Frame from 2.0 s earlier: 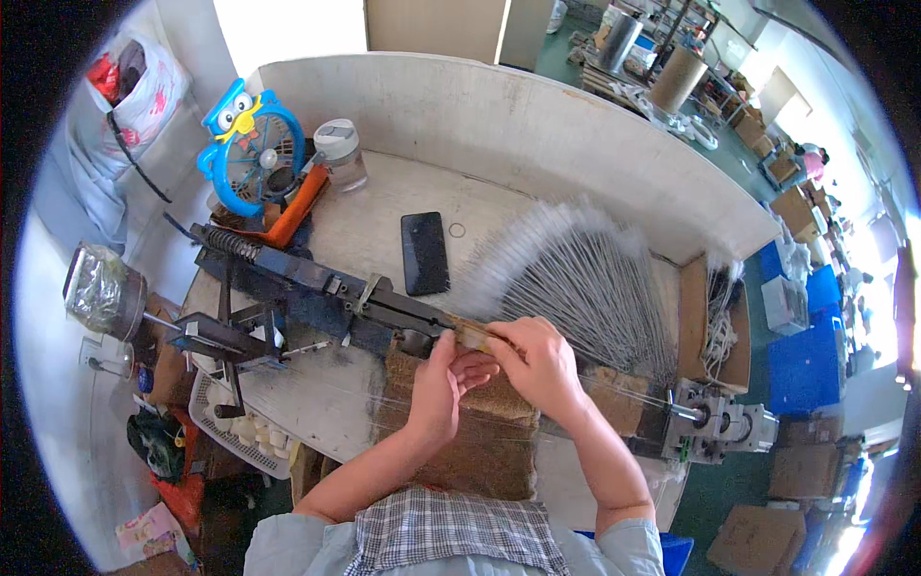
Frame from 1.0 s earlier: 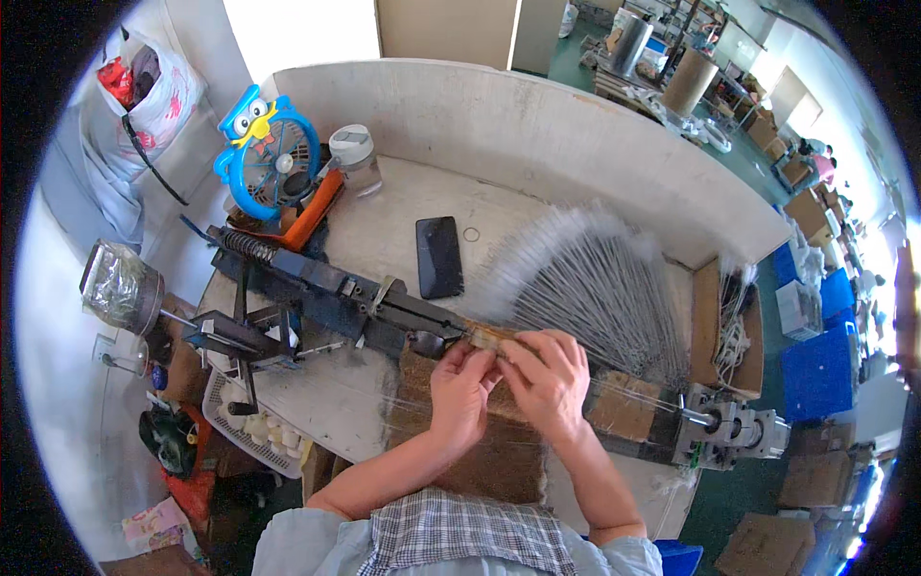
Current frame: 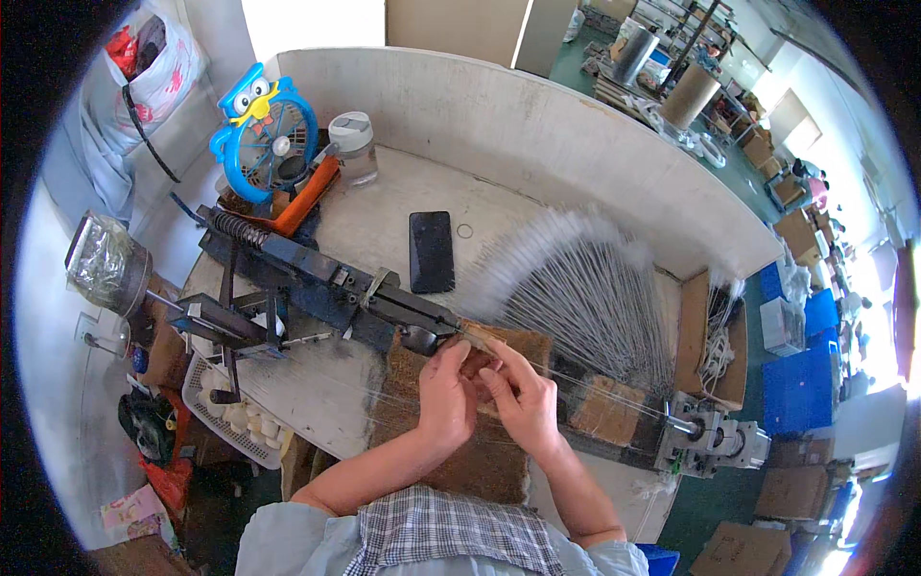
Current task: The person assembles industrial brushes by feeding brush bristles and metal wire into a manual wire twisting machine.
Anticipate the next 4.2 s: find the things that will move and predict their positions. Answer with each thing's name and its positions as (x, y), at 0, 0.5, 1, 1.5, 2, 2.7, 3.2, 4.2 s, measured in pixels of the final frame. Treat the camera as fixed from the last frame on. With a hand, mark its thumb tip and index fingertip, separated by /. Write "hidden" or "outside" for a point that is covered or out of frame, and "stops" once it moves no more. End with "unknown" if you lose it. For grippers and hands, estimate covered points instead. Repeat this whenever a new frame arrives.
blue clamp lever handle: hidden hidden hidden (464, 380) (464, 380) (464, 380) (389, 347) (369, 337)
metal brush wire: hidden hidden hidden (470, 416) (469, 419) (532, 417) (534, 395) (528, 394)
white bristle tuft: (479, 343) (482, 337) (483, 346) (506, 347) (506, 347) (506, 347) hidden hidden
black bristle dispenser lever: (232, 374) (232, 374) (232, 374) (232, 374) (192, 364) (225, 376) stops
left hand: (460, 345)/(478, 344) (473, 347)/(482, 346) (437, 341)/(472, 339) (414, 380)/(421, 360) (181, 361)/(191, 369) (427, 372)/(431, 366) (402, 351)/(426, 377) (558, 392)/(543, 403)
right hand: (486, 373)/(492, 343) (489, 374)/(493, 344) (518, 378)/(522, 363) (541, 446)/(542, 438) (560, 439)/(560, 433) (628, 441)/(627, 431) (622, 355)/(618, 344) (643, 417)/(642, 408)

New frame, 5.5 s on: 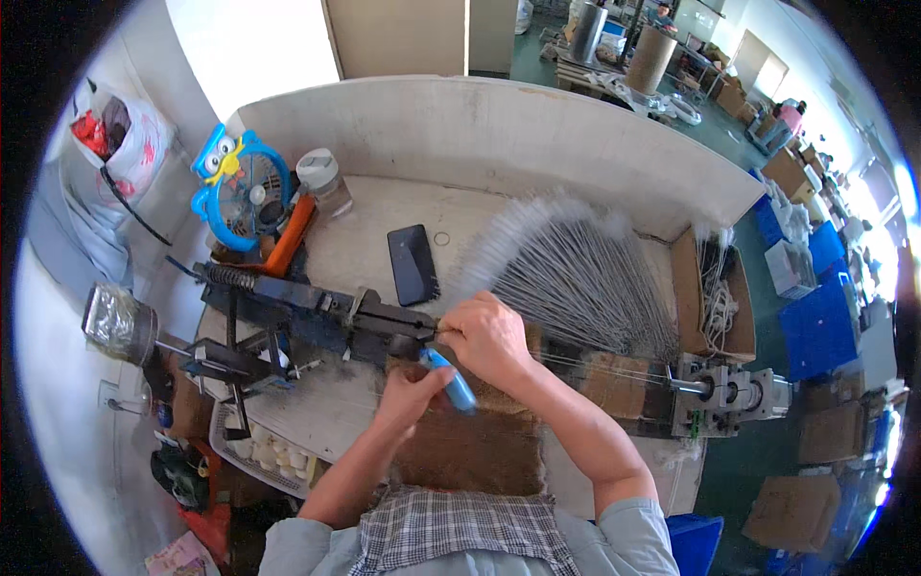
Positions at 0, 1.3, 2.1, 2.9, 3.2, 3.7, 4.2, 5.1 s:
blue clamp lever handle: (450, 380) (427, 375) stops
small yellow bristle holder: hidden (463, 339) (511, 375) (553, 363) (553, 386) (464, 330) (458, 335) (468, 335)
white bristle tuft: hidden hidden (336, 373) (511, 354) (489, 341) (469, 337) (453, 340) (472, 340)
left hand: (451, 363)/(447, 380) (323, 375)/(329, 376) (331, 382)/(334, 381) (507, 357)/(513, 354) (495, 350)/(499, 349) (462, 344)/(468, 351) (428, 337)/(460, 340) (458, 345)/(463, 335)
right hand: (444, 337)/(449, 330) (473, 341)/(484, 315) (533, 378)/(514, 358) (567, 363)/(564, 349) (570, 378)/(564, 363) (482, 335)/(485, 327) (474, 347)/(480, 329) (497, 357)/(492, 340)

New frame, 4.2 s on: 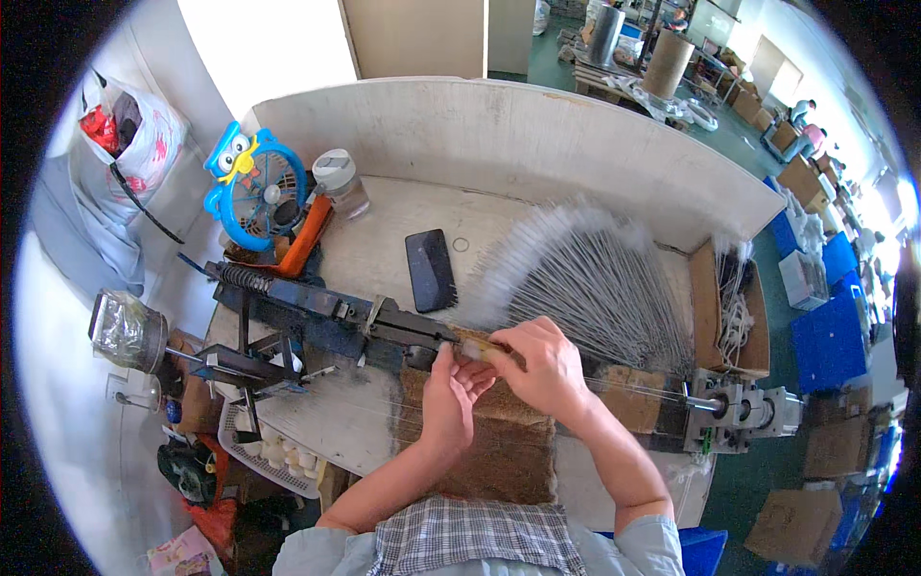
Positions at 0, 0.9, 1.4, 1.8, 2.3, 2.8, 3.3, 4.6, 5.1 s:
blue clamp lever handle: (445, 386) (445, 386) (445, 386) (445, 386) (445, 386) (445, 386) (445, 386) (477, 393) (375, 367)
small yellow bristle holder: (478, 346) (488, 346) (493, 347) (491, 343) (497, 347) (490, 354) (486, 361) stops
metal brush wire: (593, 379) (593, 379) (593, 379) (593, 379) (593, 379) (572, 378) stops
white bristle tuft: (472, 350) (476, 350) (476, 352) (469, 348) (473, 349) (485, 350) (497, 362) stops
left hand: (448, 347)/(479, 351) (477, 356)/(483, 347) (468, 356)/(492, 354) (483, 356)/(489, 348) (445, 349)/(487, 344) (442, 354)/(481, 349) (353, 383)/(363, 378) (497, 386)/(492, 389) (400, 390)/(428, 432)
right hand: (494, 359)/(500, 342) (517, 371)/(513, 353) (495, 395)/(494, 364) (507, 385)/(509, 352) (485, 393)/(482, 364) (536, 382)/(536, 365) (573, 442)/(571, 437) (573, 462)/(580, 447) (603, 452)/(599, 445)

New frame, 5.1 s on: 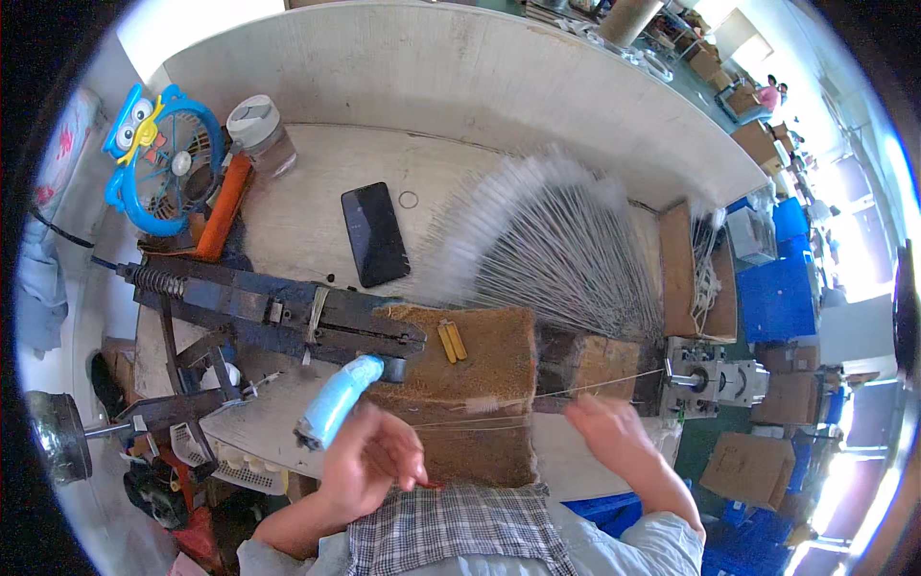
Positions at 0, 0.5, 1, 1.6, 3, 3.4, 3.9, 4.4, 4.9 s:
blue clamp lever handle: (337, 402) (447, 404) (447, 404) (314, 378) (424, 386) stops
small yellow bristle holder: (452, 341) (452, 341) hidden hidden (449, 344) (468, 363) (510, 336) (493, 334) (453, 324)
metal brush wire: (573, 390) (653, 317) hidden hidden hidden hidden hidden hidden hidden
metal brush wire: hidden (570, 379) (599, 349) (572, 382) stops
white bristle tuft: hidden hidden hidden hidden hidden hidden (496, 352) (449, 338) (453, 339)
left hand: (364, 403)/(406, 447) (532, 391)/(537, 377) (514, 336)/(525, 320) (315, 352)/(358, 382) (289, 371)/(300, 370) (263, 381)/(272, 379) (485, 356)/(491, 356) (443, 343)/(449, 344) (447, 342)/(459, 349)
right hand: (581, 427)/(578, 421) (672, 350)/(674, 337) (632, 370)/(632, 356) (426, 343)/(429, 330) (461, 360)/(466, 348) (480, 375)/(477, 361) (534, 355)/(533, 335) (526, 350)/(527, 332) (479, 337)/(478, 325)

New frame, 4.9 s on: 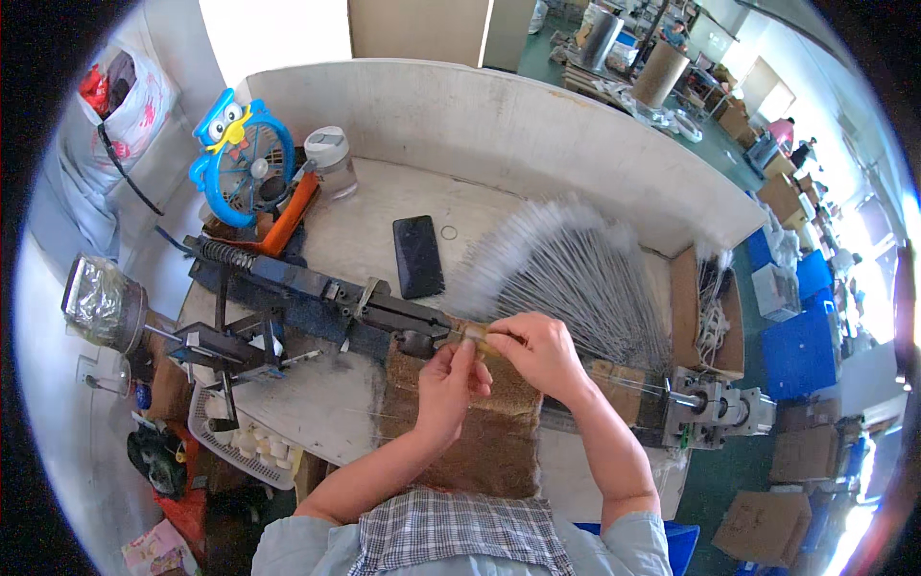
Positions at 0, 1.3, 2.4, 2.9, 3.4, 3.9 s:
metal brush wire: (587, 372) (587, 372) (587, 372) (561, 369) (574, 367) (574, 367)
left hand: (469, 344)/(479, 354) (457, 344)/(479, 342) (453, 350)/(478, 347) (460, 344)/(475, 337) (454, 352)/(470, 344) (221, 390)/(235, 392)
right hand: (496, 340)/(496, 333) (474, 391)/(471, 367) (484, 377)/(480, 354) (506, 365)/(512, 334) (517, 388)/(519, 377) (481, 436)/(478, 426)

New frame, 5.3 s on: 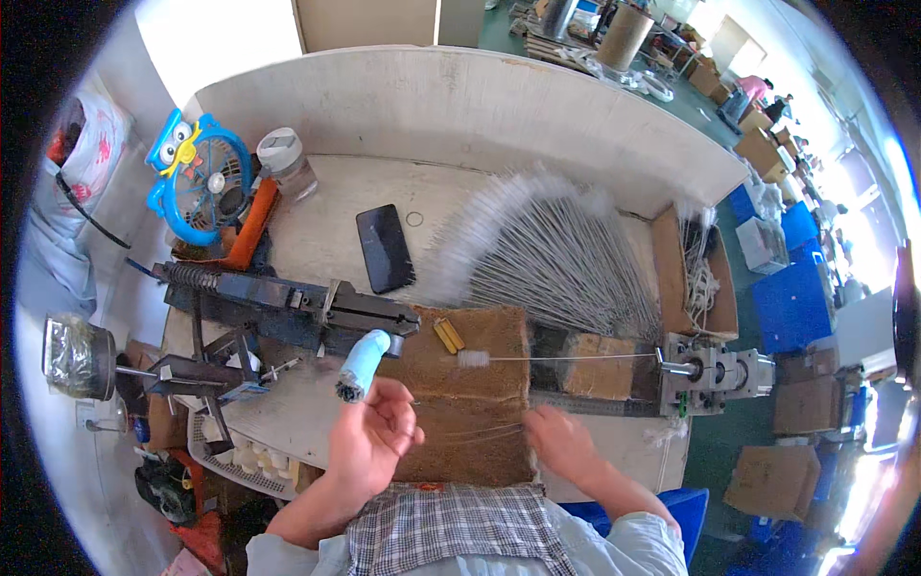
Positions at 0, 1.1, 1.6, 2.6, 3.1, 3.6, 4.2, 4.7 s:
blue clamp lever handle: (363, 364) (335, 361) (362, 362) (417, 363) (410, 362) (410, 362) (410, 362) hidden
small yellow bristle holder: (448, 336) (448, 336) hidden hidden (458, 357) (507, 316) (509, 336) (447, 318)
metal brush wire: hidden (554, 333) (546, 347) (533, 344) stops
white bristle tuft: hidden hidden hidden hidden hidden (451, 348) (459, 325) (451, 326)
left hand: (351, 373)/(387, 401) (458, 379)/(465, 364) (364, 356)/(382, 361) (441, 372)/(423, 365) (276, 374)/(286, 374) (446, 361)/(455, 365) (463, 336)/(469, 340) (449, 334)/(454, 345)
right hand: (533, 436)/(531, 427) (627, 364)/(629, 351) (429, 332)/(430, 320) (445, 346)/(451, 330) (469, 364)/(471, 349) (521, 329)/(520, 312) (526, 345)/(522, 327) (468, 325)/(471, 315)

